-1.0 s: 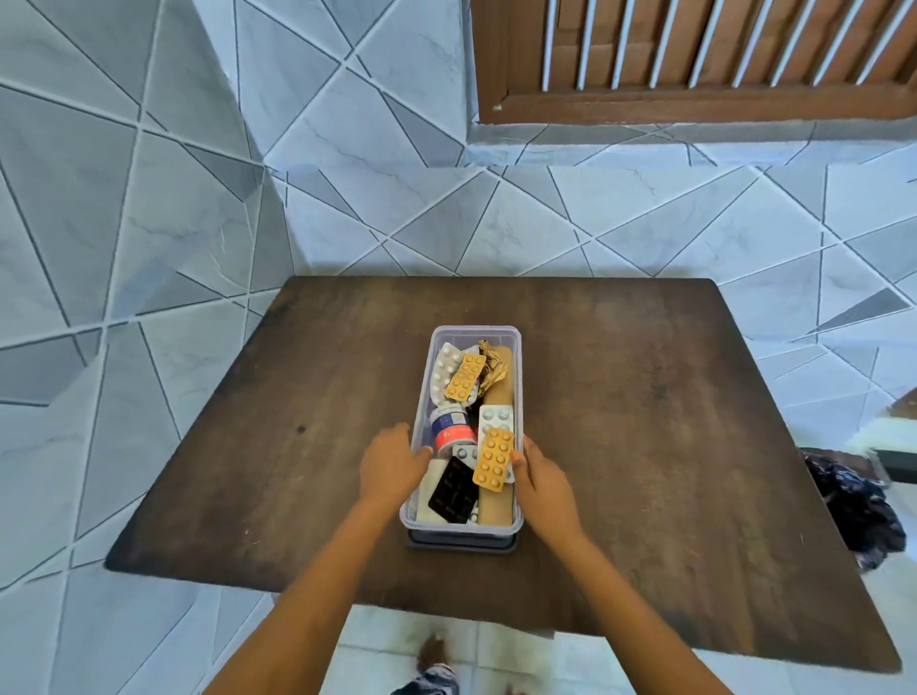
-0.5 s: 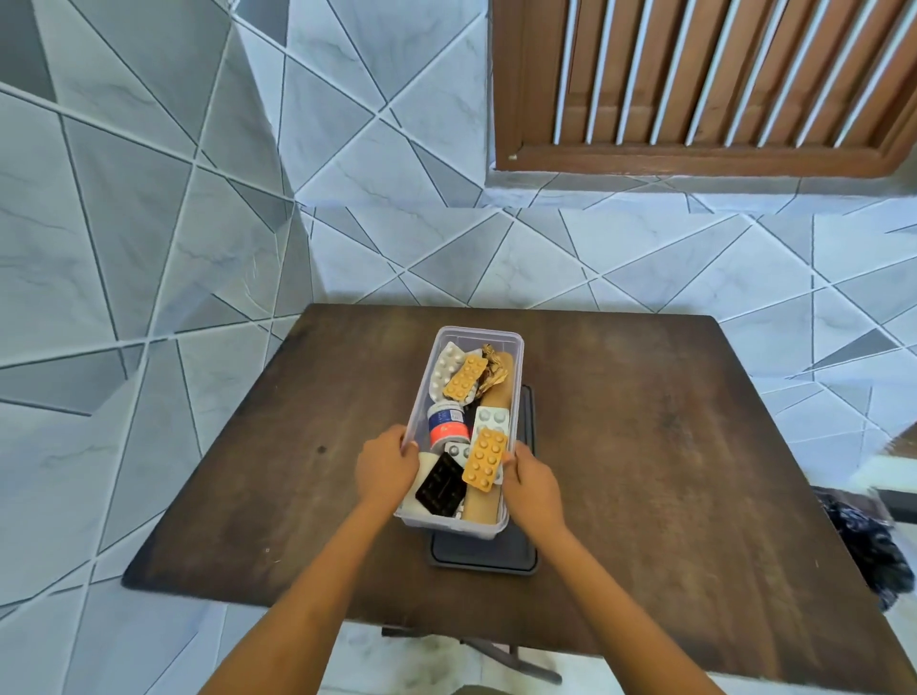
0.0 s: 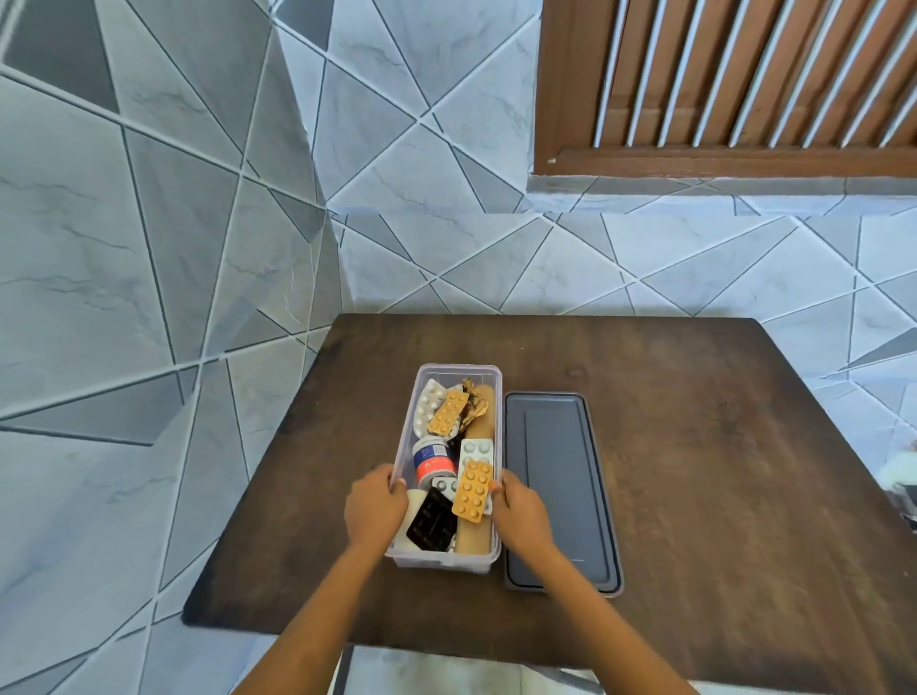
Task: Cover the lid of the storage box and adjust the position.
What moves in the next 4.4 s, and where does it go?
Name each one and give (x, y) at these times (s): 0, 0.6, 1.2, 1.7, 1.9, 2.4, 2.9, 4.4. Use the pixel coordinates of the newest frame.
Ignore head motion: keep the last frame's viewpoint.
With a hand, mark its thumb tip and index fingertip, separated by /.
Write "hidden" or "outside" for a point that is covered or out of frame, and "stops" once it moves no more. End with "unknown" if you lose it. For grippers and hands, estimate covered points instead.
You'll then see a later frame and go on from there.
clear plastic storage box with medicines: (450, 466) (553, 454) (576, 453) (593, 455) (593, 455) (593, 455) (590, 448) (562, 430)
dark gray plastic lid: (559, 484) (559, 484) (658, 484) (622, 385) (601, 408) (563, 439) (560, 449) (556, 442)
left hand: (399, 475)/(401, 478) (500, 473)/(496, 473) (519, 472)/(512, 476) (589, 400)/(593, 411) (584, 409)/(578, 398) (527, 417)/(502, 399) (509, 430)/(497, 415) (513, 465)/(499, 463)
right hand: (491, 477)/(486, 477) (616, 494)/(634, 481) (668, 519)/(729, 515) (629, 438)/(626, 409) (568, 462)/(573, 434) (613, 474)/(621, 460) (609, 485)/(608, 476) (615, 494)/(610, 505)

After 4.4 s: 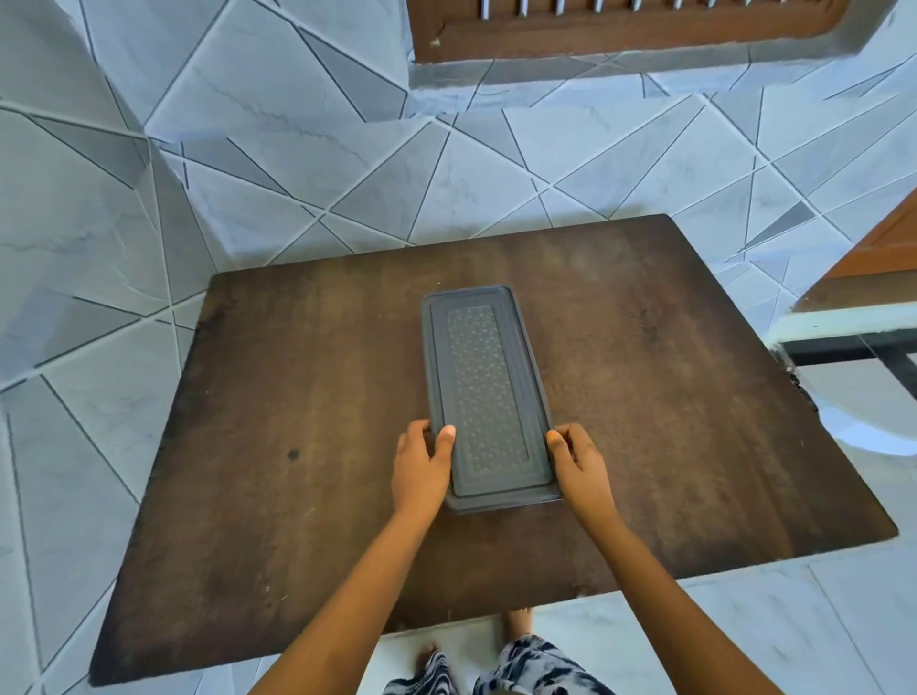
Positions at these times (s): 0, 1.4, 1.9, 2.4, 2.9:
clear plastic storage box with medicines: (486, 406) (497, 338) (499, 357) (500, 370) (486, 278)
dark gray plastic lid: (486, 394) (482, 402) (481, 399) (486, 386) (468, 303)
left hand: (445, 424)/(431, 423) (427, 290)/(422, 308) (434, 328)/(435, 340) (449, 399)/(434, 388) (435, 305)/(418, 309)
right hand: (552, 432)/(549, 445) (502, 289)/(502, 302) (516, 316)/(507, 331) (519, 415)/(515, 372) (497, 317)/(513, 295)

